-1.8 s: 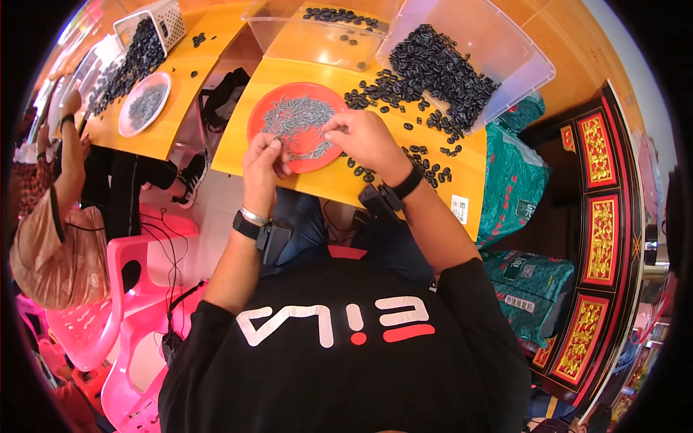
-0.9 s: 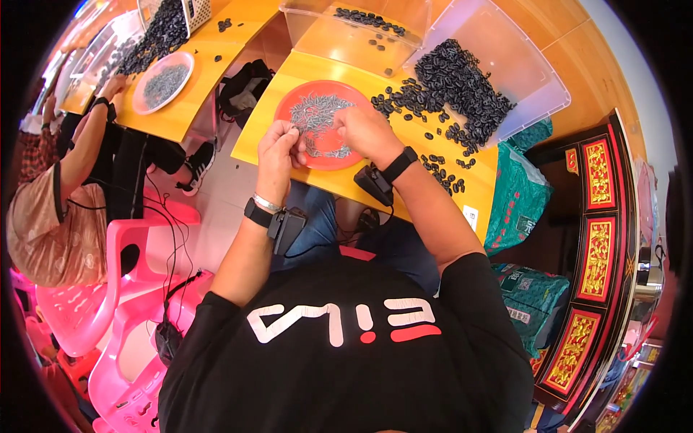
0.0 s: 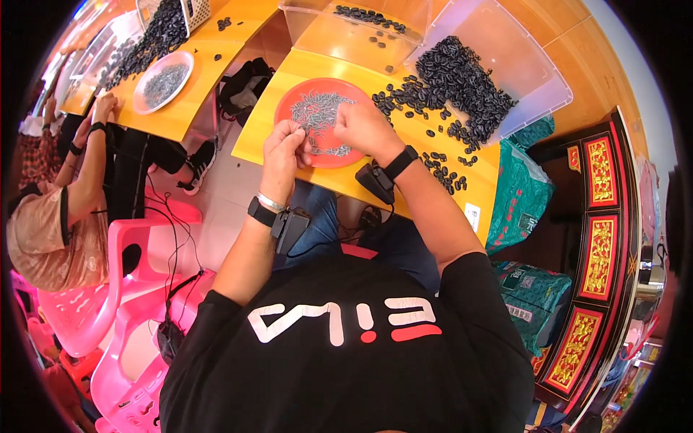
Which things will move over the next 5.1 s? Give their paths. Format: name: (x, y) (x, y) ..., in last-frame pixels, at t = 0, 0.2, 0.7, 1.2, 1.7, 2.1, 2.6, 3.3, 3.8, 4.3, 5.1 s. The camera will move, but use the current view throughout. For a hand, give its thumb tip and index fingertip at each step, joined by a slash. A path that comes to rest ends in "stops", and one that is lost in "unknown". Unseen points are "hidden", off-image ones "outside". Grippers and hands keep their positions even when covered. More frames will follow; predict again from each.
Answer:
black oval plastic shell: (300, 128) (307, 128) (320, 133) (319, 135) (321, 135) (321, 134) (322, 134) (328, 139) (330, 141) (329, 140) (319, 136)
small metal pin: hidden (337, 107) (323, 124) (319, 131) hidden hidden hidden hidden hidden hidden hidden
left hand: (300, 130)/(304, 135) (304, 132)/(308, 136) (314, 134)/(318, 137) (311, 134)/(316, 138) (314, 137)/(314, 137) (315, 138)/(316, 140) (316, 137)/(317, 140) (325, 140)/(326, 145) (326, 144)/(322, 145) (326, 143)/(327, 147) (315, 140)/(319, 145)
right hand: (342, 130)/(344, 126) (342, 116)/(340, 113) (330, 122)/(325, 119) (326, 133)/(321, 132) (344, 125)/(344, 126) (340, 130)/(341, 131) (339, 129)/(340, 130) (341, 133)/(341, 135) (341, 133)/(341, 134) (337, 135)/(338, 136) (385, 123)/(383, 116)

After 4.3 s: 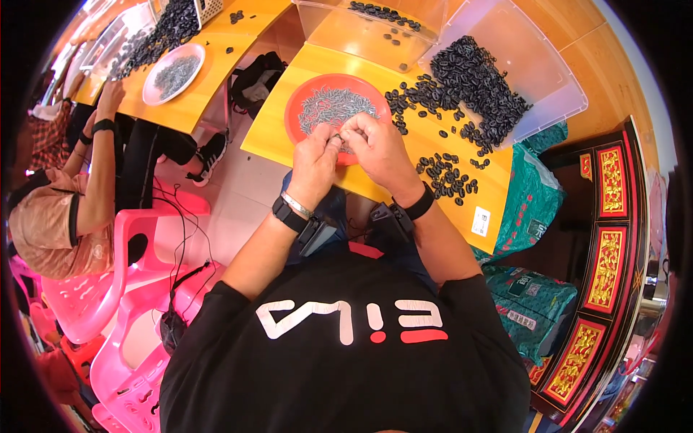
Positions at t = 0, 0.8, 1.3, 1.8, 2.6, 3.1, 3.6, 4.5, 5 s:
black oval plastic shell: (339, 136) (328, 133) (325, 129) (329, 133) (349, 146) stops
black oval plastic cap: hidden hidden hidden (441, 130) (383, 130) (375, 135) (362, 136) (355, 142) (352, 142)
left hand: (336, 139)/(337, 144) (325, 136)/(328, 141) (320, 132)/(322, 139) (324, 135)/(326, 142) (344, 149)/(346, 154) stops
right hand: (347, 132)/(348, 133) (396, 122)/(394, 114) (440, 134)/(441, 132) (446, 134)/(442, 127) (391, 137)/(380, 124) (386, 138)/(370, 125) (369, 138)/(363, 129) (364, 142)/(357, 137) (354, 157)/(351, 141)

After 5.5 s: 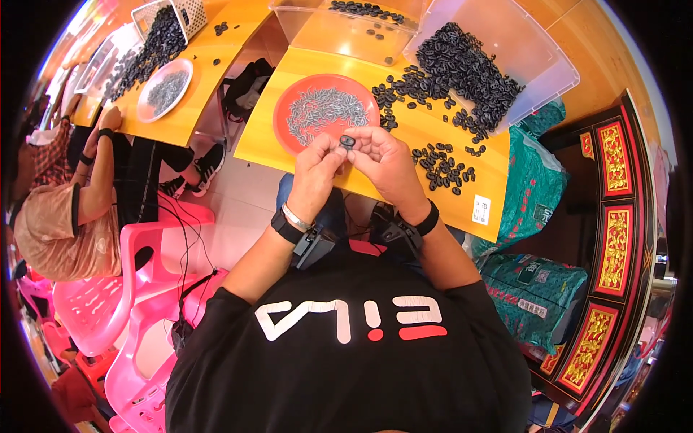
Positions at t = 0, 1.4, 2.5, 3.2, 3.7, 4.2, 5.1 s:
left hand: (341, 150)/(342, 157) (345, 159)/(341, 142) (349, 162)/(346, 147) (344, 159)/(343, 144) (342, 153)/(338, 141) stops
right hand: (349, 154)/(346, 137) (356, 160)/(344, 141) (361, 162)/(349, 147) (358, 158)/(348, 143) (388, 20)/(387, 11) (397, 108)/(400, 106) (398, 104)/(402, 103)

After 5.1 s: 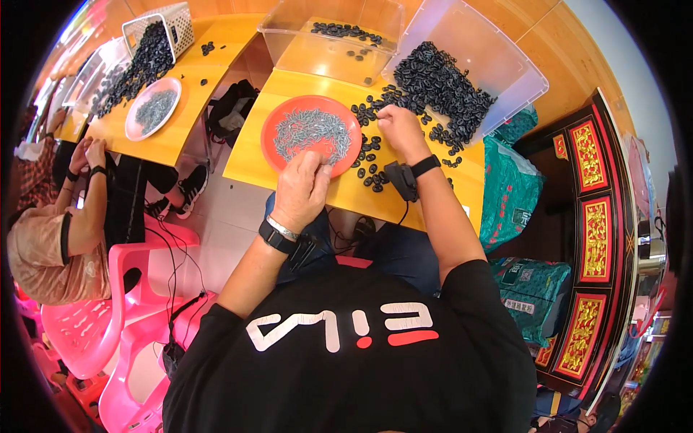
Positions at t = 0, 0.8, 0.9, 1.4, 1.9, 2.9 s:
black oval plastic shell: hidden (317, 154) (318, 154) (317, 157) (321, 162) (273, 143)
left hand: (326, 168)/(323, 164) (317, 159)/(321, 166) (316, 160)/(322, 166) (315, 160)/(319, 169) (318, 165)/(316, 168) (273, 145)/(278, 148)
right hand: (376, 122)/(380, 121) (328, 150)/(323, 151) (329, 151)/(323, 152) (326, 155)/(320, 152) (329, 164)/(328, 165) (329, 150)/(330, 146)

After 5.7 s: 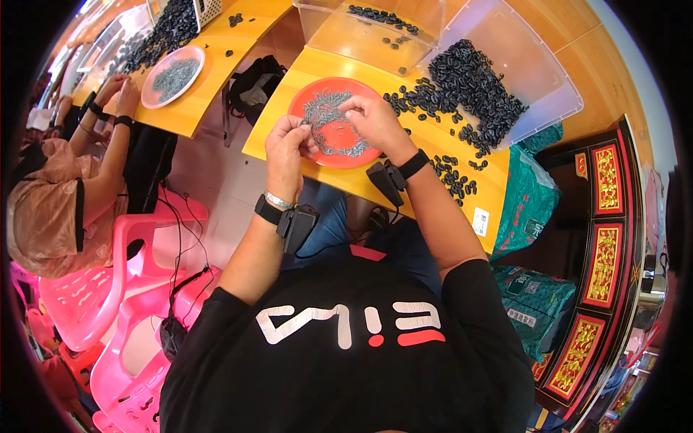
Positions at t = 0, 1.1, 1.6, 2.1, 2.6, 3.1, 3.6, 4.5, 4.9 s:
black oval plastic shell: hidden (339, 138) (346, 144) (351, 146) (352, 148) (352, 149) (354, 150) (351, 148) (342, 143)
small metal pin: (338, 109) (342, 135) (349, 142) hidden hidden hidden hidden hidden hidden
right hand: (347, 114)/(345, 110) (351, 137)/(348, 136) (356, 143)/(353, 142) (365, 140)/(360, 138) (360, 139)/(357, 140) (359, 142)/(358, 143) (359, 143)/(359, 145) (362, 141)/(357, 140) (408, 129)/(401, 120)

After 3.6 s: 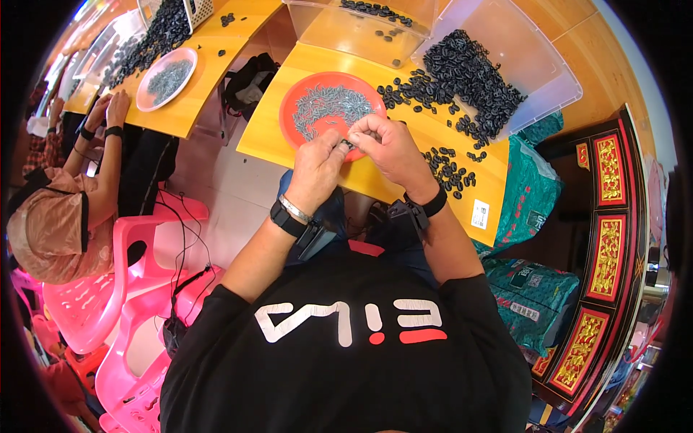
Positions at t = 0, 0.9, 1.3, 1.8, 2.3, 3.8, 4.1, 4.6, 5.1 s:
black oval plastic shell: (348, 144) (345, 142) (336, 137) (334, 136) (336, 136) (344, 145) stops
black oval plastic cap: hidden hidden hidden hidden (408, 128) (354, 130) stops
right hand: (352, 137)/(353, 139) (355, 135)/(351, 135) (403, 122)/(397, 113) (408, 123)/(396, 118) (413, 130)/(407, 124) (363, 132)/(357, 126) (362, 132)/(356, 126) (360, 136)/(355, 128) (364, 134)/(359, 133)

